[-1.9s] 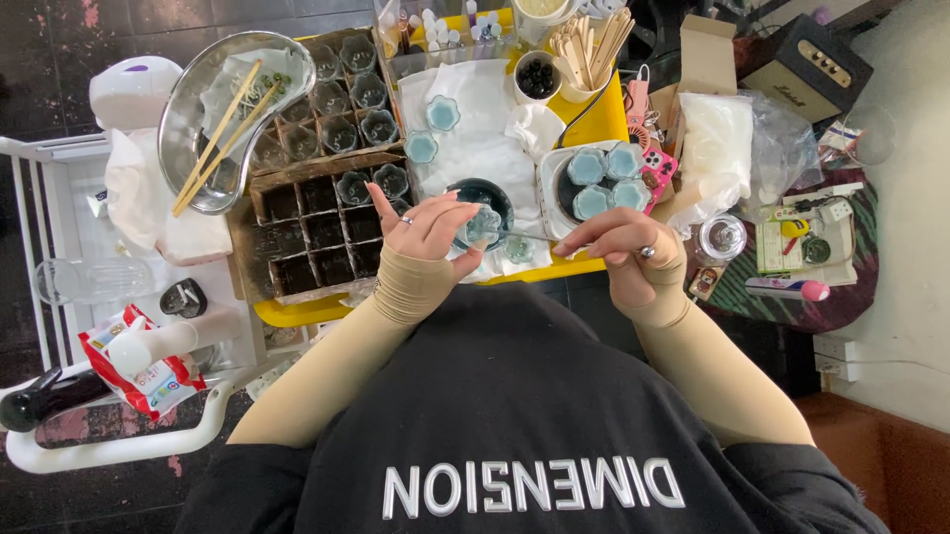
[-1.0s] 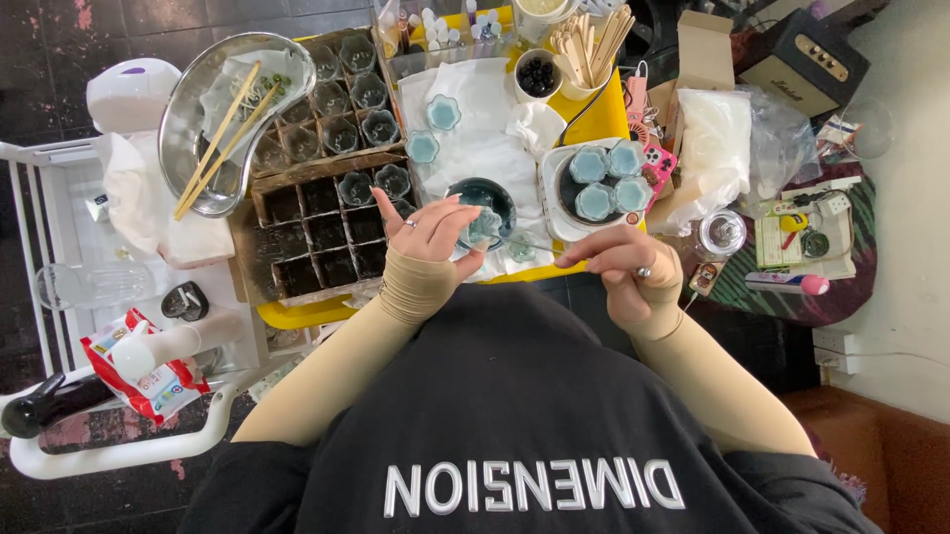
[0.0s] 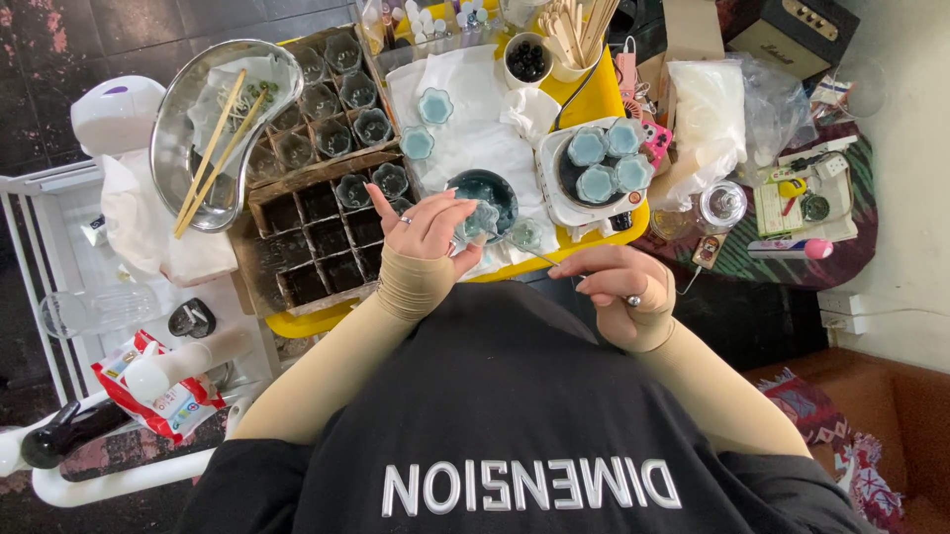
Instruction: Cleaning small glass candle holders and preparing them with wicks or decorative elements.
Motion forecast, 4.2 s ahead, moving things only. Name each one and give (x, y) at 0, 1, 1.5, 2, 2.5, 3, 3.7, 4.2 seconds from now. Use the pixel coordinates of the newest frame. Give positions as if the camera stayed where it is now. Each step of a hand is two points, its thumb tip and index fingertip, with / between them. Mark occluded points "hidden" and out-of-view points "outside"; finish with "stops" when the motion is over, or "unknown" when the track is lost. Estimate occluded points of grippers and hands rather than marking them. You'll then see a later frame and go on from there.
small scalloped glass candle holder: (478, 224) (484, 234) (493, 253) (487, 255) (477, 269) (481, 264) (480, 232) (480, 225)
thin metal scraping rod with ball end: (561, 267) (571, 220) (578, 217) (567, 204) (553, 223) (545, 225) (565, 214) (570, 227)
left hand: (477, 237)/(469, 209) (483, 265)/(487, 215) (482, 281)/(500, 237) (475, 283)/(498, 239) (463, 295)/(486, 256) (464, 290)/(489, 248) (481, 264)/(484, 216) (481, 255)/(483, 209)
right hand: (594, 282)/(594, 280) (619, 213)/(608, 220) (634, 201)/(621, 215) (610, 183)/(607, 198) (586, 206)/(588, 219) (579, 204)/(585, 219) (608, 203)/(607, 214) (609, 229)/(609, 238)

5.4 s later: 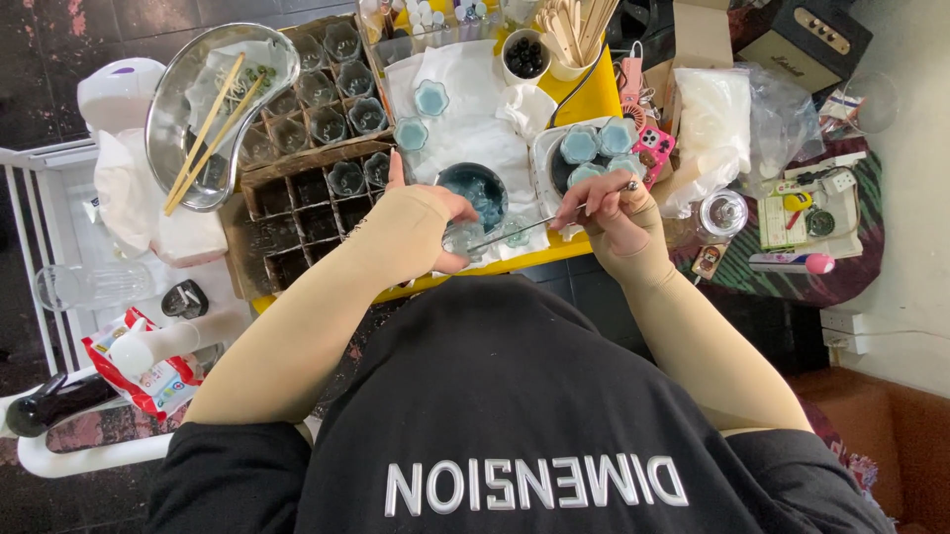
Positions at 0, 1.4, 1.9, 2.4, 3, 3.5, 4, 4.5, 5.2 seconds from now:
thin metal scraping rod with ball end: (549, 218) (554, 204) (552, 202) (556, 192) (558, 203) stops
left hand: (458, 272)/(473, 223) (456, 268)/(468, 219) (450, 270)/(468, 221) (456, 265)/(470, 216) (463, 263)/(472, 219) (463, 263)/(472, 212) (467, 264)/(477, 215) (470, 259)/(476, 213) (463, 247)/(475, 204)
right hand: (608, 198)/(596, 207) (605, 189)/(587, 195) (614, 183)/(598, 194) (615, 166)/(608, 178) (617, 180)/(603, 192) (628, 173)/(611, 181) (616, 176)/(602, 188) (622, 181)/(606, 189) (622, 193)/(605, 197)

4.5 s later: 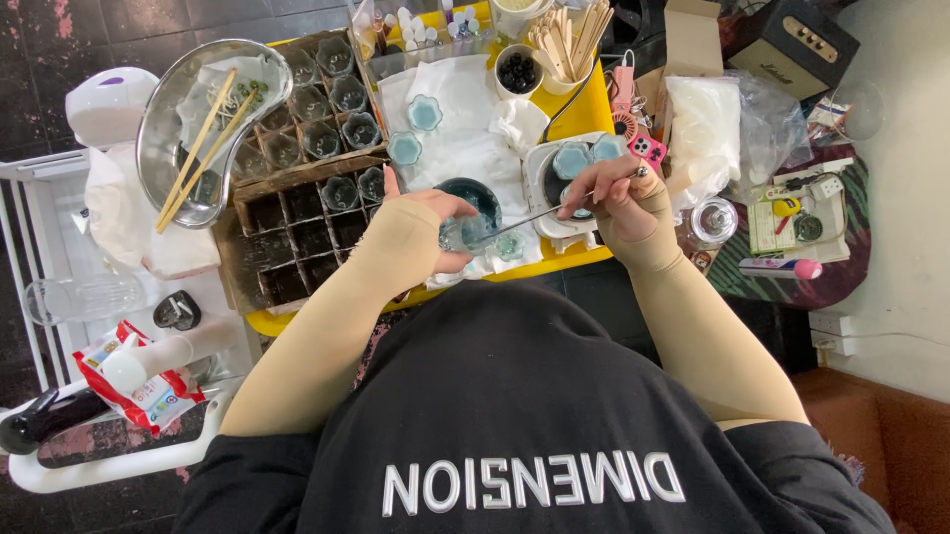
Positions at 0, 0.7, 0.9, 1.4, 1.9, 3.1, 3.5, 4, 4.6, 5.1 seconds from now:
small scalloped glass candle holder: (462, 233) (471, 228) (472, 228) (473, 227) stops
thin metal scraping rod with ball end: (557, 209) (558, 204) (562, 209) (563, 209) (565, 233) (571, 249) (568, 266) (570, 254) (565, 252) (578, 234)
left hand: (468, 265)/(473, 219) (461, 253)/(472, 210) (463, 253)/(473, 208) (467, 251)/(471, 206) (471, 243)/(472, 201) (475, 226)/(471, 199) (473, 230)/(470, 200) (471, 236)/(469, 201) (472, 236)/(472, 203) (469, 244)/(470, 203)
right hand: (617, 188)/(601, 195) (617, 200)/(601, 203) (612, 210)/(597, 216) (610, 205)/(598, 213) (612, 234)/(597, 241) (613, 273)/(597, 274) (609, 294)/(595, 290) (614, 273)/(598, 278) (605, 272)/(590, 273) (639, 249)/(616, 249)

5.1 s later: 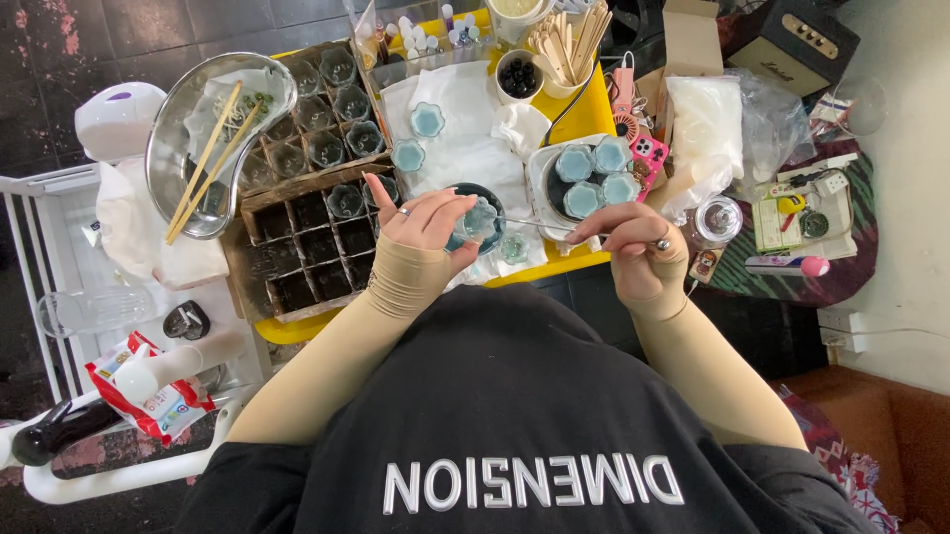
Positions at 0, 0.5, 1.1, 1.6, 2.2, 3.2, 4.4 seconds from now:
small scalloped glass candle holder: (478, 221) (477, 224) (476, 213) (475, 211) (454, 230) hidden hidden
thin metal scraping rod with ball end: (577, 231) (579, 232) (560, 253) (542, 283) (518, 258) (530, 207) (539, 202)
left hand: (470, 244)/(470, 203) (472, 247)/(473, 206) (476, 227)/(464, 200) (480, 224)/(462, 204) (459, 246)/(444, 209) (435, 232)/(435, 219) (439, 216)/(444, 207)
right hand: (638, 245)/(616, 245) (624, 244)/(606, 252) (593, 280)/(585, 274) (559, 332)/(553, 320) (546, 265)/(540, 274) (570, 200)/(553, 205) (577, 193)/(563, 200)

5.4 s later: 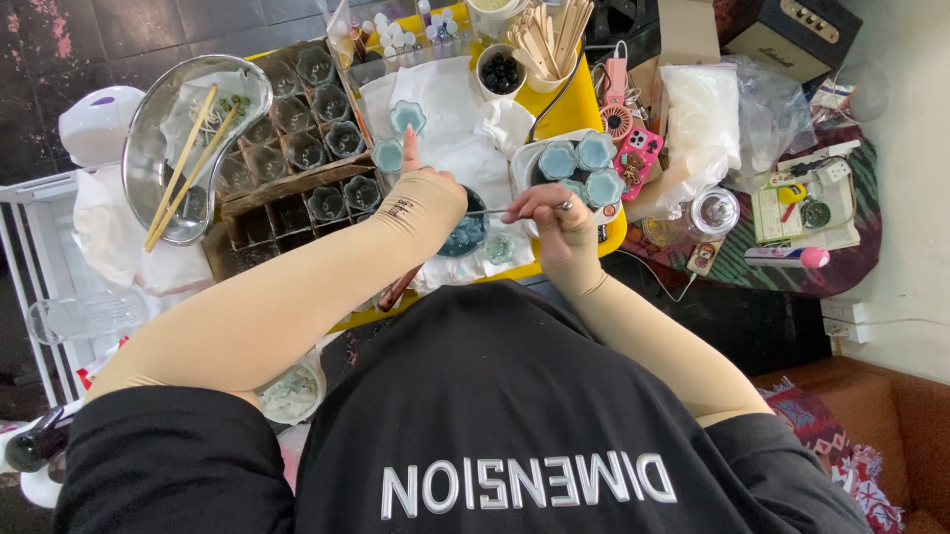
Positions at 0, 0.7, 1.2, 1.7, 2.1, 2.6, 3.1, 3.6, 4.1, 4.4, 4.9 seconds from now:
small scalloped glass candle holder: hidden hidden (397, 191) (325, 238) (334, 256) stops
thin metal scraping rod with ball end: (508, 211) (495, 273) (499, 260) (508, 234) (513, 229) (559, 194) (540, 187) (536, 190) (524, 192) (531, 199) (554, 209)
small scalloped glass candle holder: (497, 249) (497, 249) (497, 249) (497, 249) (497, 249) (493, 254) (489, 260) (484, 266) (437, 234) stops
left hand: (428, 216)/(435, 206) (429, 209)/(435, 202) (412, 220)/(398, 175) (356, 252)/(327, 224) (350, 259)/(321, 230) (490, 276)/(492, 255) (499, 259)/(501, 251) (475, 285)/(477, 254) (446, 259)/(432, 212) (451, 255)/(434, 209) (455, 256)/(441, 212)
right hand: (544, 203)/(533, 209) (498, 277)/(496, 272) (519, 273)/(505, 270) (522, 237)/(520, 247) (531, 234)/(526, 243) (625, 190)/(604, 193) (597, 173)/(578, 181) (594, 172)/(575, 179) (579, 173)/(565, 180) (577, 181)/(561, 188) (608, 200)/(587, 204)

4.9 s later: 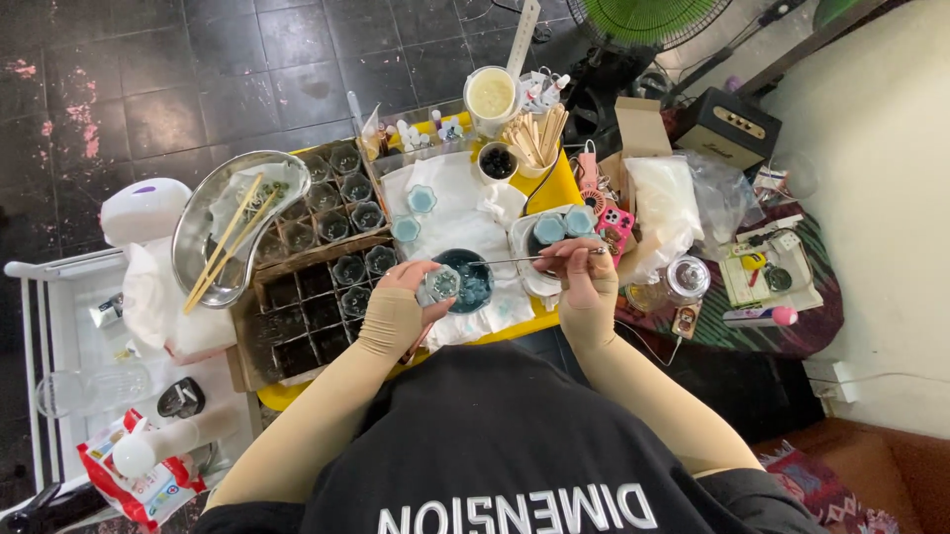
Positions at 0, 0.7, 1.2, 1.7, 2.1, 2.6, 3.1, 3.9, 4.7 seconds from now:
thin metal scraping rod with ball end: (534, 258) (483, 285) (482, 288) (490, 281) (490, 284) (501, 284) (497, 289) (499, 287) (507, 289)
small scalloped glass candle holder: (439, 286) (444, 296) (445, 300) stops
left hand: (450, 305)/(437, 267) (448, 320)/(446, 274) (448, 323)/(447, 282) (451, 323)/(450, 280) (452, 321)/(454, 280) (450, 320)/(451, 282) (449, 320)/(450, 282) (448, 326)/(452, 288) (446, 331)/(450, 289)
right hand: (579, 249)/(562, 254) (507, 279)/(507, 291) (503, 282)/(505, 291) (512, 279)/(515, 288) (507, 284)/(511, 288) (520, 274)/(524, 286) (516, 281)/(520, 291) (523, 276)/(529, 286) (529, 289)/(530, 298)

